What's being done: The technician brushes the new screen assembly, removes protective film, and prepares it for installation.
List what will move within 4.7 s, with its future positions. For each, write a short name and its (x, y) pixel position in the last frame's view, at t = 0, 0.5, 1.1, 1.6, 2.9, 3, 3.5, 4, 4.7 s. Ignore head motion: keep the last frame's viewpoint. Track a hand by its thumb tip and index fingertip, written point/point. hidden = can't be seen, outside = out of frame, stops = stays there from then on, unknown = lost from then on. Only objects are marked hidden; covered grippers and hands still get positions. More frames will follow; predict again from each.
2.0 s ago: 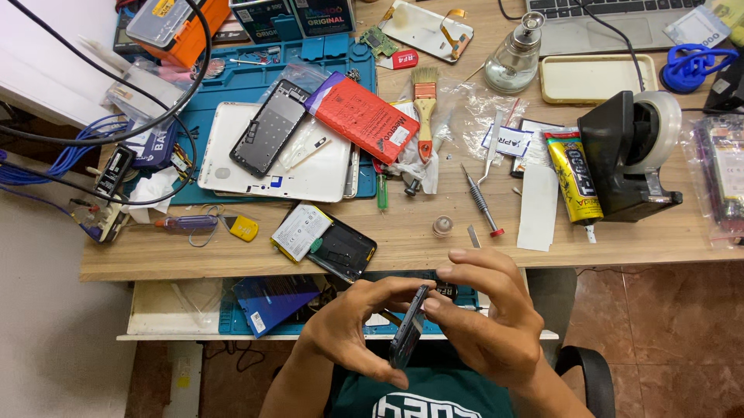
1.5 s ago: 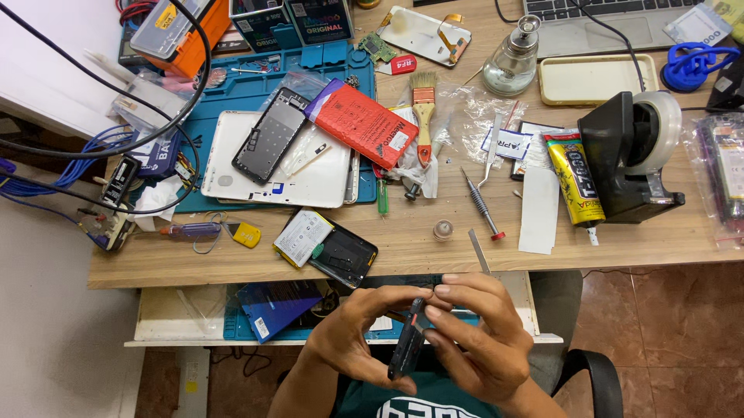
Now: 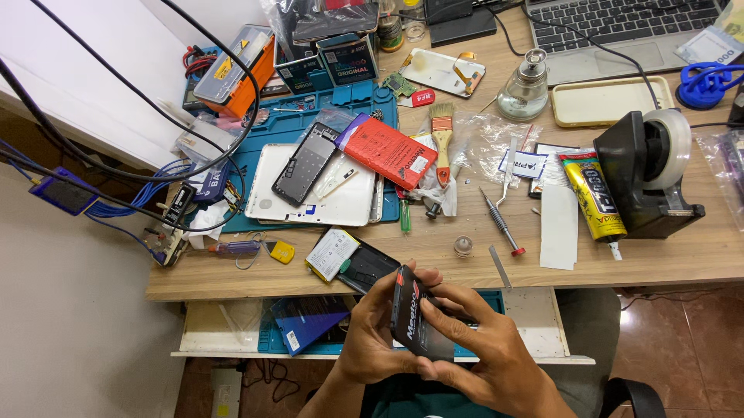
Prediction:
phone chassis with silver and black interior: (401, 313) (425, 298) (403, 293) (404, 287) (356, 285) (347, 291) (349, 316) (365, 312) (328, 282)
Meetoo screen assembly with orange flex cable: (423, 318) (437, 298) (469, 289) (516, 286) (575, 225) (534, 178) (393, 138) (395, 145) (395, 145)
long double-ended metal scraper: hidden hidden (463, 327) (463, 327) (463, 327) (463, 327) (463, 327) (463, 327) (438, 323)
left hand: (425, 374)/(415, 269) (447, 312)/(429, 236) (383, 308)/(393, 226) (376, 295)/(394, 224) (330, 290)/(352, 233) (313, 291)/(343, 234) (302, 302)/(336, 245) (323, 287)/(361, 242) (284, 267)/(319, 215)
right hand: (425, 366)/(421, 307) (437, 330)/(439, 261) (462, 340)/(499, 254) (504, 327)/(539, 248) (625, 222)/(574, 202) (573, 164)/(542, 157) (390, 126)/(399, 125) (477, 223)/(482, 229) (459, 329)/(445, 315)

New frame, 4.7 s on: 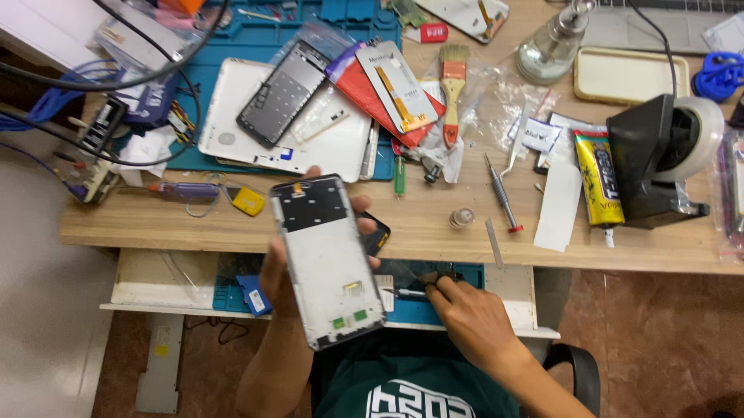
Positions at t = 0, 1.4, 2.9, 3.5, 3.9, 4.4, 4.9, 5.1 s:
phone chassis with silver and black interior: (327, 261) (401, 257) (415, 266) (420, 268) (422, 271) (422, 272) (427, 278) (427, 280)
long double-ended metal scraper: (418, 294) (548, 279) (556, 298) (559, 302) stops
left hand: (273, 242)/(315, 172) (373, 223)/(449, 214) (387, 235)/(460, 223) (390, 237)/(463, 226) (391, 239)/(463, 226) (393, 237)/(463, 228) (397, 246)/(469, 235) (400, 246)/(469, 237)
right hand: (444, 305)/(432, 289) (491, 236)/(491, 224) (504, 252)/(509, 241) (506, 253)/(511, 247) (502, 250)/(511, 244) stops

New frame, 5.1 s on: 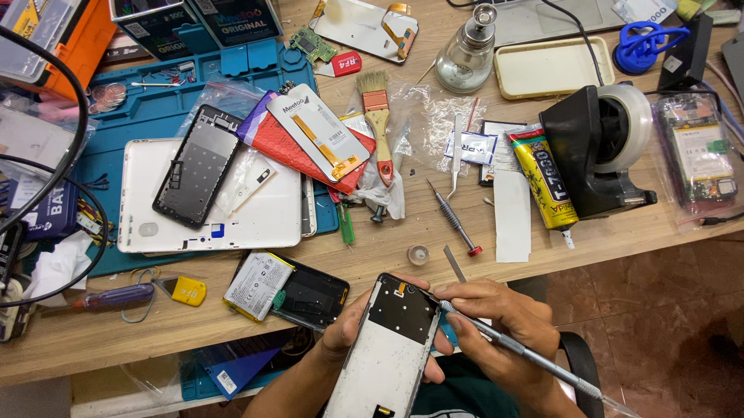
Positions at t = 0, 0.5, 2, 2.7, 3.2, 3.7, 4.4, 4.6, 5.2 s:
phone chassis with silver and black interior: (385, 353) (386, 351) (388, 352) (388, 353) (388, 355) (390, 356) (400, 361) stops
long double-ended metal scraper: (524, 352) (524, 354) (529, 357) (527, 353) (525, 355) (538, 342) (474, 335) (474, 332) (477, 320)
left hand: (345, 328)/(423, 285) (345, 326)/(423, 284) (351, 328)/(427, 286) (349, 328)/(429, 286) (348, 331)/(428, 286) (354, 330)/(428, 283) (367, 338)/(434, 279) (368, 337)/(435, 279) (368, 331)/(439, 286)
right hand: (449, 317)/(455, 307) (451, 318)/(456, 308) (456, 324)/(463, 311) (450, 322)/(458, 309) (452, 323)/(457, 311) (497, 312)/(491, 278) (439, 289)/(445, 304) (436, 288)/(451, 307) (453, 278)/(458, 294)

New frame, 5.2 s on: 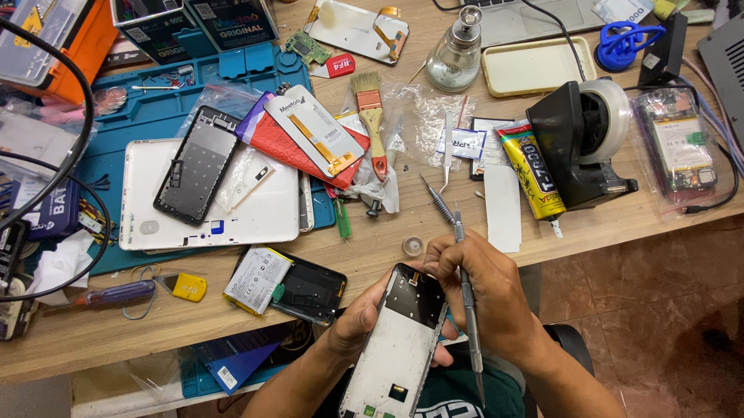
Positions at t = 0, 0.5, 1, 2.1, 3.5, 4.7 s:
phone chassis with silver and black interior: (395, 343) (391, 342) (372, 337) (371, 340) (377, 338) (381, 343)
long double-ended metal scraper: (468, 302) (497, 290) (526, 314) (513, 341) (511, 326) (509, 328)
left hand: (365, 314)/(433, 274) (364, 305)/(433, 270) (337, 296)/(415, 261) (328, 319)/(409, 261) (336, 310)/(411, 265) (343, 318)/(415, 270)
right hand: (445, 264)/(450, 277) (451, 253)/(467, 258) (479, 288)/(493, 287) (462, 321)/(457, 314) (438, 295)/(441, 285) (438, 298)/(441, 285)

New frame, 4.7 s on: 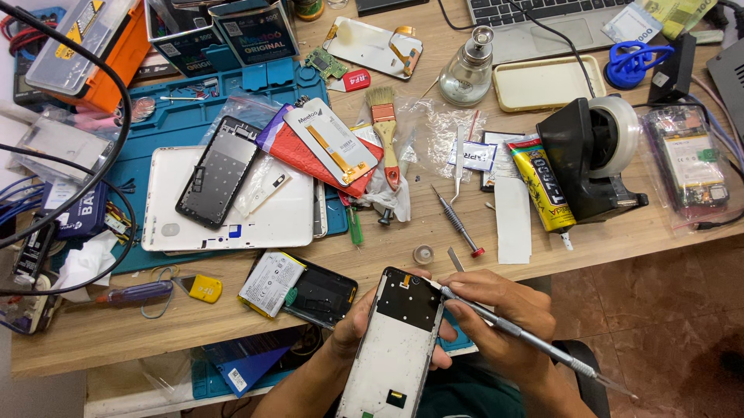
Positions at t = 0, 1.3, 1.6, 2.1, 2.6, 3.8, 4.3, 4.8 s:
long double-ended metal scraper: (520, 333) (521, 326) (520, 331) (519, 331) (515, 324) (522, 326) (517, 316) (494, 299)
left hand: (357, 319)/(427, 276) (362, 318)/(434, 279) (363, 319)/(432, 279) (362, 318)/(434, 279) (364, 319)/(435, 281) (367, 320)/(435, 282) (365, 317)/(435, 280) (376, 323)/(446, 279)
right hand: (450, 303)/(453, 290) (448, 298)/(450, 288) (449, 298)/(451, 288) (447, 300)/(451, 289) (441, 301)/(447, 288) (450, 299)/(454, 287) (457, 297)/(456, 275) (440, 282)/(441, 262)

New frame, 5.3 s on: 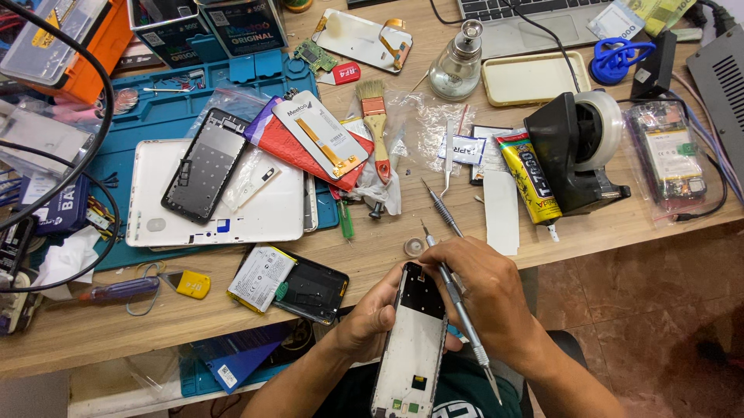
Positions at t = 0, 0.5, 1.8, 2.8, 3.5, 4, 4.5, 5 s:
phone chassis with silver and black interior: (410, 341) (409, 341) (376, 328) (370, 337) (397, 352) (380, 336) stops
long double-ended metal scraper: (462, 311) (462, 304) (488, 280) (512, 336) (458, 296) (514, 305) (499, 305) (499, 310)
left hand: (387, 317)/(435, 270) (387, 315)/(436, 268) (344, 282)/(418, 266) (332, 300)/(405, 255) (368, 334)/(434, 269) (348, 295)/(413, 258) (353, 298)/(417, 263) (355, 299)/(417, 266)
right hand: (432, 265)/(427, 262) (434, 264)/(428, 262) (460, 268)/(459, 246) (464, 312)/(471, 300) (417, 272)/(421, 268) (465, 275)/(466, 257) (435, 287)/(441, 274) (432, 286)/(438, 278)

